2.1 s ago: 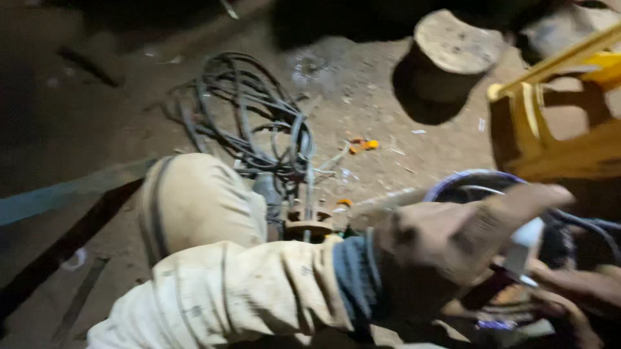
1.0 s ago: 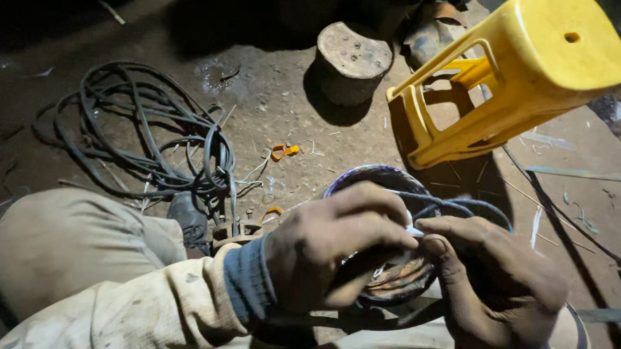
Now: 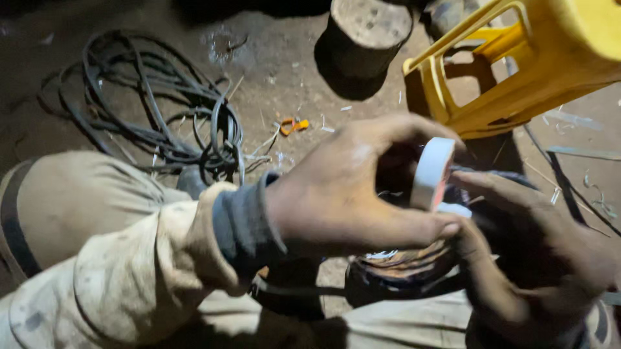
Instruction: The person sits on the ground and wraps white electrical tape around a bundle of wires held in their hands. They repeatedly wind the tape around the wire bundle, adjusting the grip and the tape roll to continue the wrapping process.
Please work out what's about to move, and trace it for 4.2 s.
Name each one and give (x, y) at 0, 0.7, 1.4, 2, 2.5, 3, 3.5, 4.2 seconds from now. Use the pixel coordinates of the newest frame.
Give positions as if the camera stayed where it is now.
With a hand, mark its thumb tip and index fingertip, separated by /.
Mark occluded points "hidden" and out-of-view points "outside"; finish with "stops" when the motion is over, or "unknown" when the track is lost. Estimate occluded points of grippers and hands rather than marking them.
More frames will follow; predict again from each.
white electrical tape roll: (433, 175) (434, 181) (433, 180) (435, 179) (430, 199) (401, 200) (416, 183) (403, 182)
dark cable with spliced wires: (456, 210) (447, 201) (437, 219) (456, 212) (469, 184) (450, 179) (428, 212) (423, 211)
left hand: (460, 236)/(462, 131) (412, 220)/(419, 187) (402, 184)/(411, 115) (433, 236)/(431, 147) (439, 237)/(458, 163) (427, 232)/(432, 172) (402, 227)/(418, 159) (412, 231)/(416, 125)
right hand: (463, 215)/(469, 183) (471, 213)/(466, 198) (456, 215)/(445, 199) (457, 230)/(450, 201) (469, 206)/(470, 179) (461, 181)/(455, 170) (454, 221)/(445, 204) (441, 222)/(435, 198)

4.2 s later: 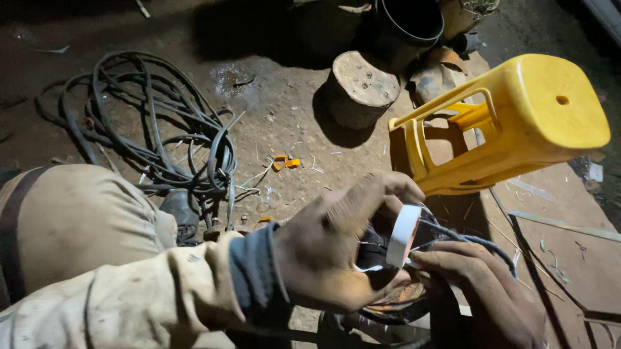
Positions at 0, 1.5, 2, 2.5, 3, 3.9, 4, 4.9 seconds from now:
white electrical tape roll: (404, 236) (404, 233) (384, 243) (402, 232) (398, 246) (390, 246) (416, 218) (396, 238)
dark cable with spliced wires: (411, 262) (421, 262) (421, 239) (407, 258) (412, 270) (424, 233) (419, 228) (417, 250)
left hand: (409, 277)/(416, 190) (400, 285)/(423, 208) (392, 272)/(414, 228) (391, 261)/(408, 207) (417, 286)/(414, 206) (398, 276)/(419, 225) (404, 289)/(417, 234) (406, 272)/(422, 229)
right hand: (426, 273)/(423, 251) (426, 267)/(430, 239) (435, 247)/(432, 236) (425, 267)/(427, 248) (419, 263)/(421, 243) (434, 234)/(434, 222) (436, 236)/(434, 225) (431, 266)/(430, 241)

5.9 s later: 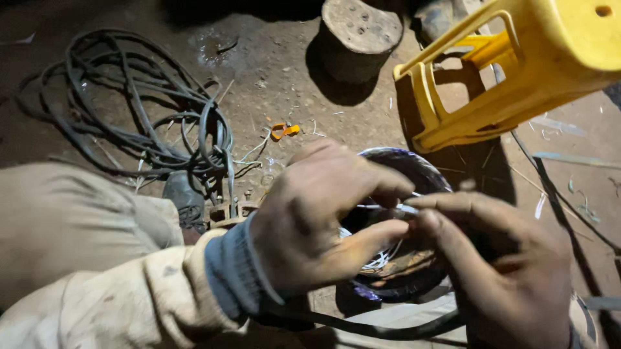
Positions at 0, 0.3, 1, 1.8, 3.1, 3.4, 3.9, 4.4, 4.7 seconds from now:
white electrical tape roll: (386, 213) (385, 216) (367, 226) (393, 212) hidden hidden (387, 188) (382, 221) (381, 233)
dark cable with spliced wires: (408, 209) (401, 228) (406, 220) (401, 234) (423, 204) (416, 212) (408, 234) (407, 219) (413, 215)
left hand: (393, 237)/(406, 204) (397, 236)/(411, 191) (374, 251)/(396, 201) (399, 237)/(404, 185) (403, 231)/(409, 202) (409, 235)/(409, 214) (423, 203)/(426, 186) (395, 236)/(402, 198) (397, 263)/(406, 205)
right hand: (437, 224)/(426, 205) (419, 262)/(408, 223) (441, 248)/(432, 218) (418, 244)/(414, 216) (441, 207)/(439, 193) (436, 219)/(434, 204) (433, 256)/(420, 219) (431, 233)/(430, 214) (433, 227)/(431, 209)

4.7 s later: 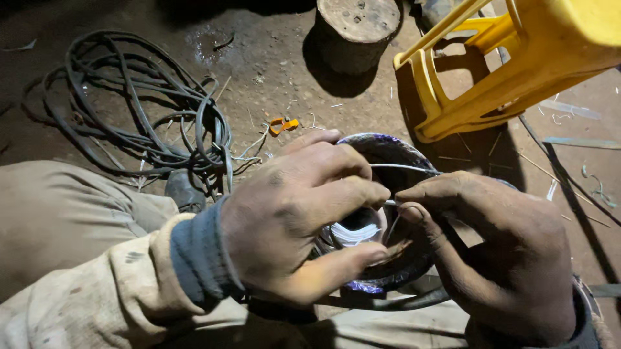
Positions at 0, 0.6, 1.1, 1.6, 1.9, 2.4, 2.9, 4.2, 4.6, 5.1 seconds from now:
white electrical tape roll: (357, 221) (389, 188) (358, 193) (336, 236) (376, 232) (345, 205) (384, 217) (402, 198) (410, 230) (409, 198)
dark cable with spliced wires: (393, 203) (380, 217) (379, 223) (394, 210) (385, 215) (382, 221) (381, 209) (396, 226) (367, 221) (357, 225)
left hand: (372, 252)/(383, 192) (365, 229)/(356, 177) (357, 231)/(358, 164) (327, 261)/(373, 215) (354, 246)/(384, 169) (345, 245)/(359, 157) (350, 230)/(340, 207) (357, 231)/(354, 215) (335, 218)/(369, 216) (353, 221)/(349, 213)
right hand: (416, 215)/(414, 196) (430, 247)/(402, 201) (415, 242)/(396, 213) (411, 224)/(408, 201) (411, 232)/(399, 206) (405, 239)/(398, 213) (412, 224)/(405, 202) (427, 233)/(428, 203) (412, 250)/(418, 205) (419, 249)/(424, 219)

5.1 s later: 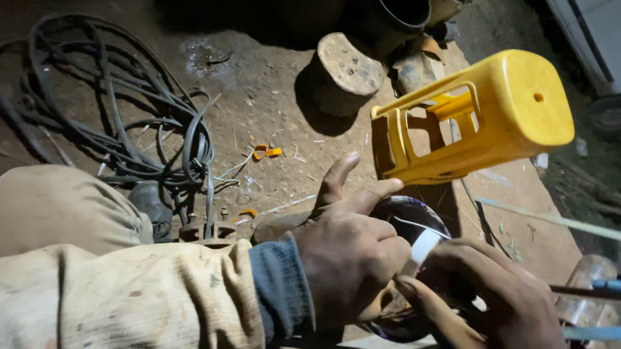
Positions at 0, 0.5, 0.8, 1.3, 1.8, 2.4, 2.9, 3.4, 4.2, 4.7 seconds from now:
white electrical tape roll: (423, 252) (395, 304) (423, 257) (404, 303) (424, 247) (413, 255) (408, 302) (418, 270) (423, 267) (407, 254)
dark cable with spliced wires: (403, 279) (418, 284) (406, 286) (426, 294) (445, 284) (422, 288) (414, 296) (414, 286) (405, 283) (425, 292)
left hand: (399, 276)/(394, 267) (392, 302)/(381, 280) (409, 285)/(392, 273) (391, 311)/(379, 281) (379, 280)/(381, 270) (394, 288)/(389, 274) (391, 312)/(380, 285) (395, 290)/(399, 279) (384, 288)/(381, 279) (404, 296)/(389, 275)
right hand: (431, 299)/(436, 273) (448, 335)/(439, 279) (430, 302)/(435, 272) (438, 321)/(453, 272) (428, 308)/(429, 277) (426, 303)/(427, 272) (435, 331)/(434, 283) (422, 297)/(422, 276) (419, 307)/(425, 279) (427, 308)/(427, 281)

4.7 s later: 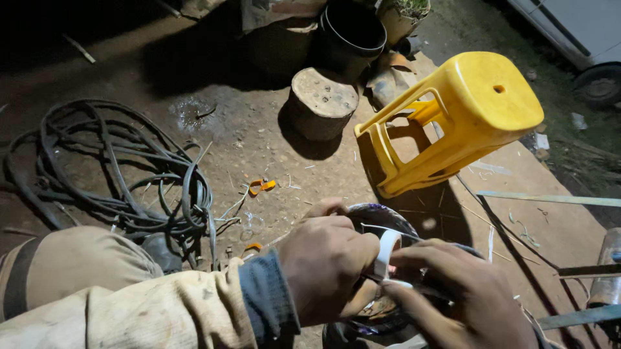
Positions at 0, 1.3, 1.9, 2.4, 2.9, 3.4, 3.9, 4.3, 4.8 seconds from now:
white electrical tape roll: (387, 255) (387, 290) (389, 315) (398, 255) (393, 262) (382, 324) (407, 258) (395, 298) (391, 324)
dark cable with spliced wires: (394, 283) (400, 285) (409, 290) (436, 293) (397, 290) (405, 300) (437, 295) (410, 295) (414, 299)
left hand: (377, 289)/(362, 273) (381, 305)/(369, 280) (375, 301)/(362, 285) (384, 298)/(389, 283) (395, 298)/(383, 276) (372, 309)/(367, 292) (376, 293)/(371, 288) (388, 324)/(370, 287) (394, 302)/(372, 292)
right hand: (412, 302)/(409, 277) (433, 328)/(424, 292) (422, 329)/(417, 283) (405, 300)/(402, 271) (416, 306)/(416, 276) (419, 340)/(418, 294) (410, 310)/(405, 284) (428, 322)/(426, 287) (422, 334)/(423, 280)

